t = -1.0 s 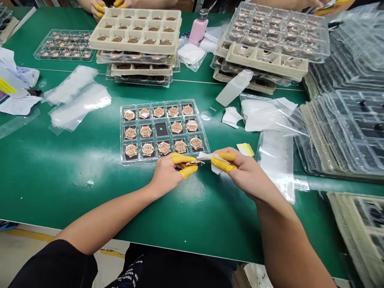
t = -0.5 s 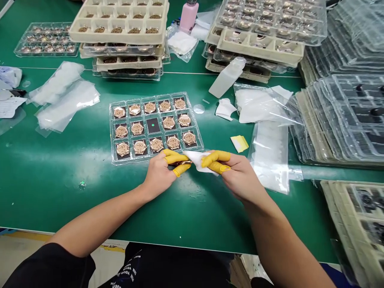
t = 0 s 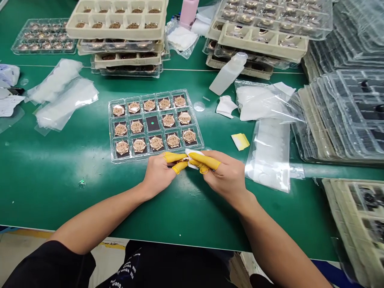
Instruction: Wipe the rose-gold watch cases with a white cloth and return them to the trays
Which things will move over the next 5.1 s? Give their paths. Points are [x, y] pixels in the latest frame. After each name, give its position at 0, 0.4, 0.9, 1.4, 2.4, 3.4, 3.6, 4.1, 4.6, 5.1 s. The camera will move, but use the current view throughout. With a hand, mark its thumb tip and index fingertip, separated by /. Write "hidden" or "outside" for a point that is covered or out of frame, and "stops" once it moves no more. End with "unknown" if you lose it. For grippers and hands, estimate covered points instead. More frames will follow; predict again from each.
white wiping cloth: [193, 157] [191, 155] [188, 154] [194, 143] [200, 148] [188, 153] [185, 156] [191, 151] stops
rose-gold watch case: [182, 160] [181, 160] [182, 156] [178, 152] [180, 153] [180, 158] [178, 162] [181, 158] stops
left hand: [184, 164]/[189, 160] [182, 164]/[189, 160] [183, 160]/[185, 154] [184, 156]/[179, 150] [185, 159]/[182, 152] [185, 163]/[187, 160] [183, 164]/[186, 167] [184, 162]/[186, 157] [186, 160]/[182, 154] [187, 162]/[186, 155]
right hand: [202, 162]/[187, 157] [204, 163]/[187, 156] [193, 157]/[187, 154] [202, 153]/[195, 147] [207, 154]/[194, 148] [195, 162]/[183, 155] [199, 166]/[182, 157] [203, 162]/[188, 153] [204, 159]/[190, 152] [189, 158]/[189, 150]

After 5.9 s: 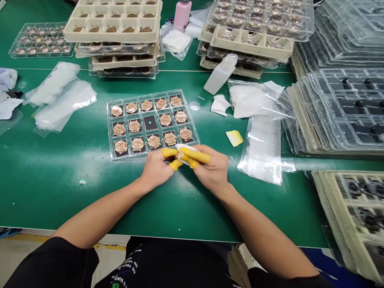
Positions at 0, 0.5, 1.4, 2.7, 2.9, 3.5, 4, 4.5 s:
white wiping cloth: [185, 150] [184, 151] [217, 143] [211, 151] [205, 155] [199, 151] stops
rose-gold watch case: [176, 157] [175, 151] [149, 121] [152, 123] stops
rose-gold watch case: [165, 119] [165, 119] [165, 119] [192, 153] [190, 156] stops
left hand: [184, 161]/[184, 157] [186, 158]/[182, 150] [154, 125]/[151, 116] [198, 153]/[189, 147] [199, 163]/[194, 155] [193, 160]/[195, 155] [194, 160]/[193, 154] [196, 159]/[191, 153]
right hand: [187, 157]/[180, 152] [188, 154]/[182, 150] [221, 150]/[216, 146] [215, 155]/[212, 147] [207, 161]/[203, 155] [206, 160]/[194, 153] [207, 158]/[197, 154] [204, 156]/[198, 152]

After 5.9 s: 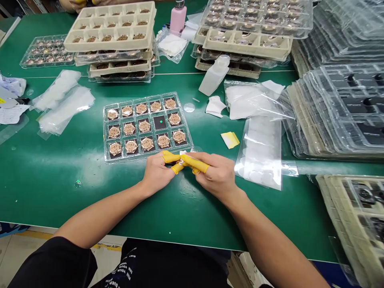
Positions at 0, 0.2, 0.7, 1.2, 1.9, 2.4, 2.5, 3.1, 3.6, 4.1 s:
white wiping cloth: [185, 158] [188, 154] [189, 156] [189, 160] [230, 142] [217, 145] [216, 152] [184, 160] [189, 160] [187, 158]
rose-gold watch case: [178, 162] [180, 159] [179, 157] [177, 152] [158, 120] stops
rose-gold watch case: [175, 118] [175, 118] [175, 118] [175, 118] [175, 118] [176, 119] [177, 118] [174, 161] [178, 160] [177, 156]
left hand: [184, 163]/[186, 159] [183, 162]/[187, 157] [186, 162]/[184, 155] [187, 160]/[180, 152] [160, 124]/[162, 117] [172, 121]/[172, 115] [172, 122]/[176, 115] [184, 166]/[185, 158] [181, 163]/[185, 157] [181, 160]/[180, 154]
right hand: [201, 163]/[184, 156] [203, 162]/[187, 155] [195, 158]/[186, 155] [187, 157]/[185, 154] [229, 142]/[229, 134] [220, 146]/[217, 140] [219, 147]/[215, 140] [191, 163]/[181, 159] [198, 164]/[184, 157] [198, 158]/[187, 154]

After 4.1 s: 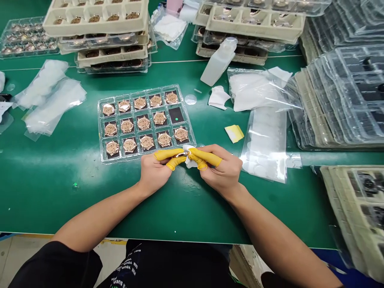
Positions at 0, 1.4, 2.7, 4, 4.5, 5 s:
white wiping cloth: [190, 156] [188, 152] [192, 160] [211, 150] [192, 159] [213, 144]
rose-gold watch case: [181, 154] [179, 158] [181, 154] [181, 154] [182, 158] [180, 140]
left hand: [184, 158]/[183, 151] [183, 160]/[188, 155] [188, 161]/[186, 153] [193, 159]/[174, 146] [194, 165]/[178, 149] [186, 138]/[183, 127]
right hand: [202, 156]/[191, 152] [202, 159]/[188, 153] [194, 157]/[191, 156] [212, 146]/[211, 139] [195, 151]/[189, 153] [217, 141]/[215, 134]

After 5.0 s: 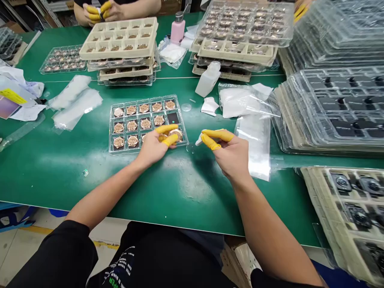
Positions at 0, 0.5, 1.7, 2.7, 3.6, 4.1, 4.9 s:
white wiping cloth: [200, 139] [208, 146] [181, 143] [181, 148] [182, 144] [186, 147] [183, 146]
rose-gold watch case: [174, 135] [172, 116] stops
rose-gold watch case: [170, 105] hidden [173, 151] [173, 152] [173, 144] [176, 148] [174, 149]
left hand: [179, 133]/[178, 125] [172, 114]/[173, 107] [180, 153]/[181, 150] [178, 154]/[184, 153] [179, 147]/[178, 142] [177, 150]/[181, 145] [175, 150]/[180, 146]
right hand: [203, 136]/[203, 131] [205, 135]/[201, 133] [185, 152]/[177, 146] [187, 153]/[178, 149] [187, 147]/[184, 143] [199, 149]/[187, 143] [188, 150]/[181, 146]

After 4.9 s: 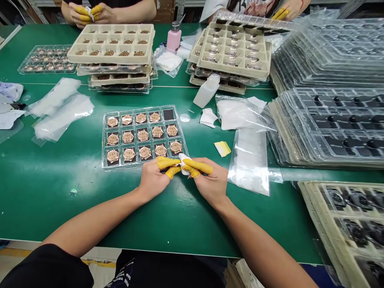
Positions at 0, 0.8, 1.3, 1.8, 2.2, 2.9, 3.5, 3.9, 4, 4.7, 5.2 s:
white wiping cloth: [185, 163] [183, 165] [182, 164] [200, 155] [205, 142] [210, 153] [191, 159] [178, 165] [174, 167] [180, 162] [181, 161]
rose-gold watch case: [176, 166] [174, 163] [174, 161] [172, 161] [167, 117] [168, 113] stops
rose-gold watch case: [155, 117] [155, 117] [155, 117] [155, 117] [154, 116] [153, 115] [171, 164] [168, 171] [165, 174] [170, 169] [170, 168]
left hand: [177, 167]/[182, 163] [178, 168]/[178, 162] [181, 168]/[177, 162] [181, 165]/[171, 154] [174, 123]/[174, 118] [151, 122]/[152, 111] [175, 172]/[174, 164] [171, 174]/[176, 169] [170, 175]/[176, 170] [175, 174]/[175, 168] [175, 171]/[175, 165]
right hand: [191, 168]/[184, 163] [189, 164]/[182, 162] [186, 165]/[181, 163] [203, 153]/[201, 151] [216, 151]/[213, 148] [215, 154]/[209, 146] [194, 166]/[188, 157] [187, 173]/[173, 168] [186, 174]/[171, 169] [186, 171]/[174, 167] [184, 170]/[176, 168]

